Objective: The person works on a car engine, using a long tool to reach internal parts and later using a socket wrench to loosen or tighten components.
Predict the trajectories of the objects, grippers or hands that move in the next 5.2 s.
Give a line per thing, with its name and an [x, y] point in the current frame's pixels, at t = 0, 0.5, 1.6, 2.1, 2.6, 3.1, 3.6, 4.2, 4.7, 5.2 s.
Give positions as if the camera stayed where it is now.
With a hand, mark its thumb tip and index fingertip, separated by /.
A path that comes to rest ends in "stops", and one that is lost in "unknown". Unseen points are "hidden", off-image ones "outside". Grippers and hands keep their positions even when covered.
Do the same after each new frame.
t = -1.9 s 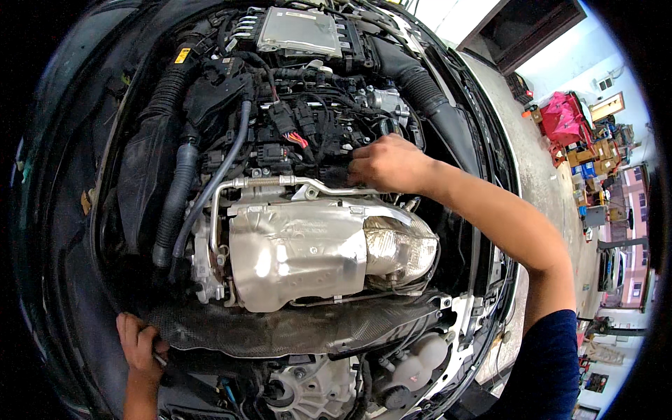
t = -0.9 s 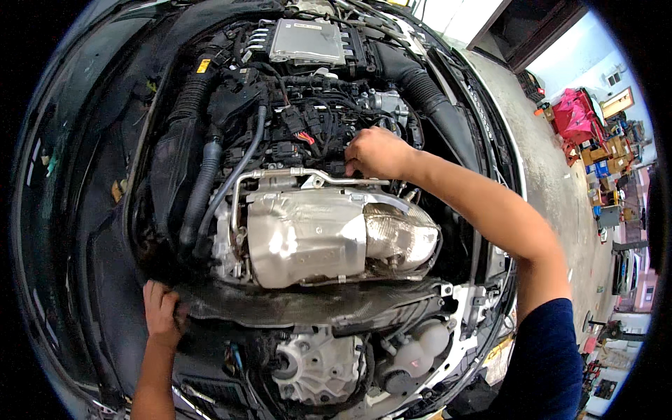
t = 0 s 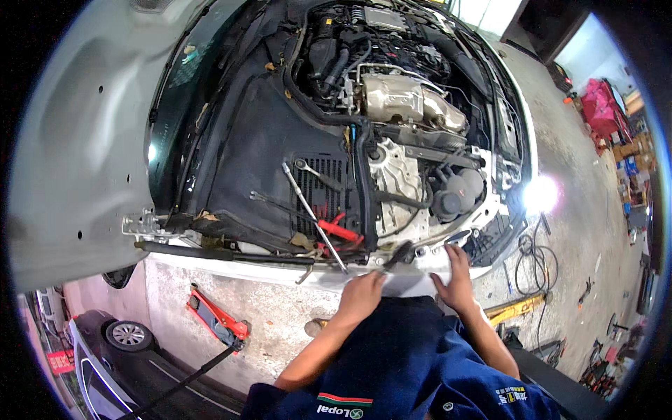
long silver socket wrench: [314, 217] [308, 214] [299, 188] [287, 189] [275, 209] [374, 174] [524, 263] [517, 222] [487, 207] [492, 209]
bunch of red-handled pliers and driver: [332, 228] [332, 228] [307, 214] [303, 204] [297, 233] [411, 245] [522, 288] [519, 232] [491, 215] [500, 215]
bunch of small dark-handled hand tools: [328, 178] [328, 178] [335, 163] [326, 157] [351, 147] [489, 288] [532, 302] [535, 250] [513, 220] [515, 221]
bright work light with black handle: [541, 195] [541, 195] [541, 195] [541, 195] [541, 195] [541, 195] [541, 195] [541, 195] [541, 195] [526, 192]
left hand: [383, 277]/[378, 278] [340, 259]/[329, 251] [322, 218]/[314, 218] [305, 213]/[293, 216] [300, 226]/[291, 211] [410, 225]/[401, 202] [511, 281]/[515, 274] [513, 231]/[513, 226] [487, 213]/[485, 207] [505, 206]/[504, 200]
right hand: [435, 274]/[447, 245] [346, 212]/[350, 199] [349, 173]/[349, 171] [337, 171]/[339, 169] [342, 164]/[352, 171] [464, 290]/[458, 293] [514, 302]/[512, 302] [525, 262]/[523, 264] [509, 228]/[509, 223] [539, 225]/[542, 223]

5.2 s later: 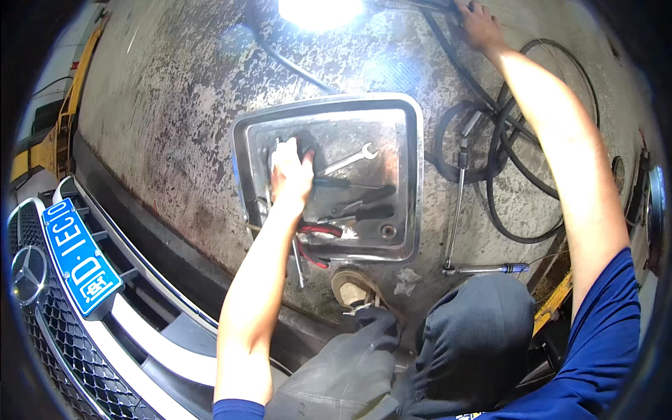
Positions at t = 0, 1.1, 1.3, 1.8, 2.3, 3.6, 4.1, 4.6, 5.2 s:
long silver socket wrench: [291, 223] [269, 206] [213, 298] hidden hidden hidden hidden hidden hidden
left hand: [309, 152]/[292, 140] [236, 181]/[243, 179] [132, 270]/[154, 252] unknown
right hand: [460, 18]/[461, 6] [483, 69]/[490, 41] [411, 374]/[403, 308] unknown

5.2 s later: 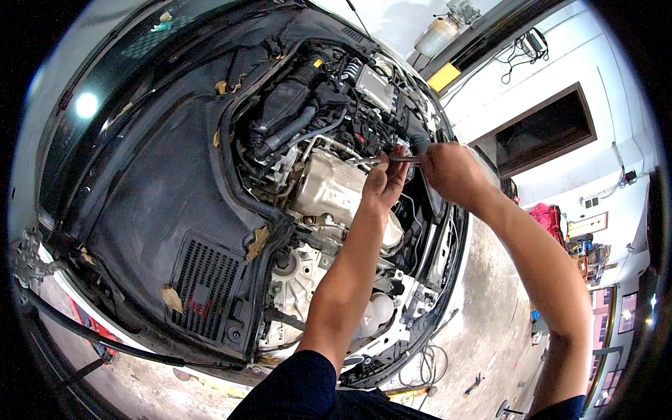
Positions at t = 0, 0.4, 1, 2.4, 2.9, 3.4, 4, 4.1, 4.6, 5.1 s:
long silver socket wrench: [403, 160] [401, 160] [401, 154] [386, 149] [389, 132] [382, 120] [393, 125] [382, 131] [389, 141] [396, 143]
left hand: [380, 153]/[389, 150] [376, 154]/[385, 151] [382, 155]/[388, 148] [388, 154]/[363, 142] [387, 134]/[386, 116] [406, 81]/[388, 74] [436, 107]/[424, 114] [416, 105]/[405, 119] [418, 113]/[407, 125] [432, 110]/[416, 131]
right hand: [424, 159]/[436, 166] [418, 165]/[430, 167] [416, 148]/[431, 159] [408, 147]/[419, 151] [404, 117]/[400, 95] [377, 144]/[399, 118] [365, 140]/[368, 133] [360, 144]/[363, 137] [368, 148]/[377, 140] [376, 145]/[387, 135]

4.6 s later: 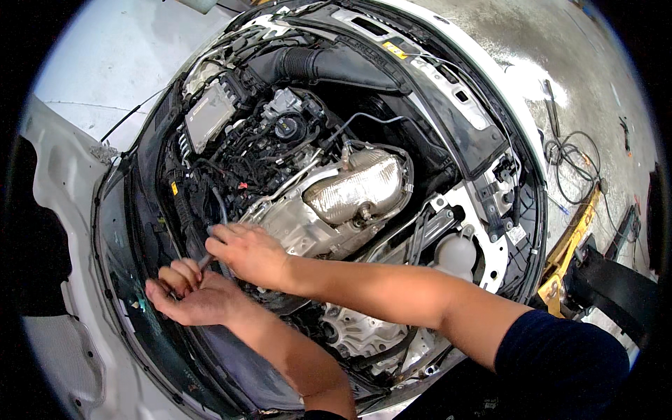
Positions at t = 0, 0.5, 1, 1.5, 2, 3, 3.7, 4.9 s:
long silver socket wrench: [206, 260] [207, 253] [199, 258] [193, 277] [183, 269] [213, 256] [560, 240] [557, 192]
left hand: [154, 285]/[172, 289] [144, 270]/[174, 285] [127, 289]/[153, 271] [135, 293]/[167, 296] [132, 305]/[158, 285] [178, 262]/[195, 245] [545, 228]/[550, 234] [546, 176]/[548, 185]
right hand: [226, 253]/[216, 242] [223, 240]/[212, 226] [235, 246]/[224, 235] [157, 239]/[155, 209] [213, 270]/[203, 254] [576, 285]/[582, 272] [571, 235]/[569, 229] [540, 200]/[541, 199]

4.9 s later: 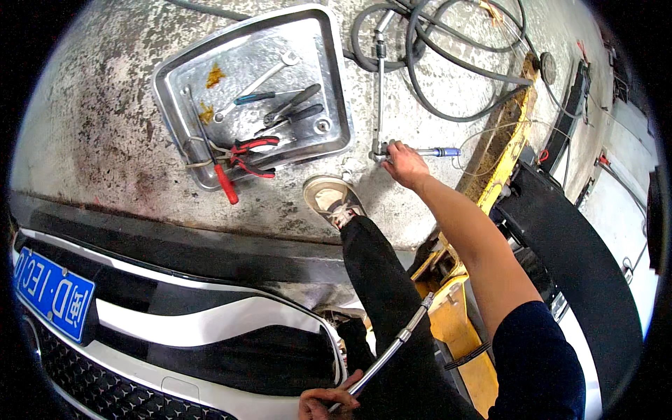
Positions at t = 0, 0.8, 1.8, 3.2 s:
long silver socket wrench: [380, 360] [396, 350] outside outside
left hand: [308, 401]/[330, 394] [321, 411]/[343, 398] outside outside
right hand: [385, 163]/[390, 151] [386, 165]/[380, 149] outside outside

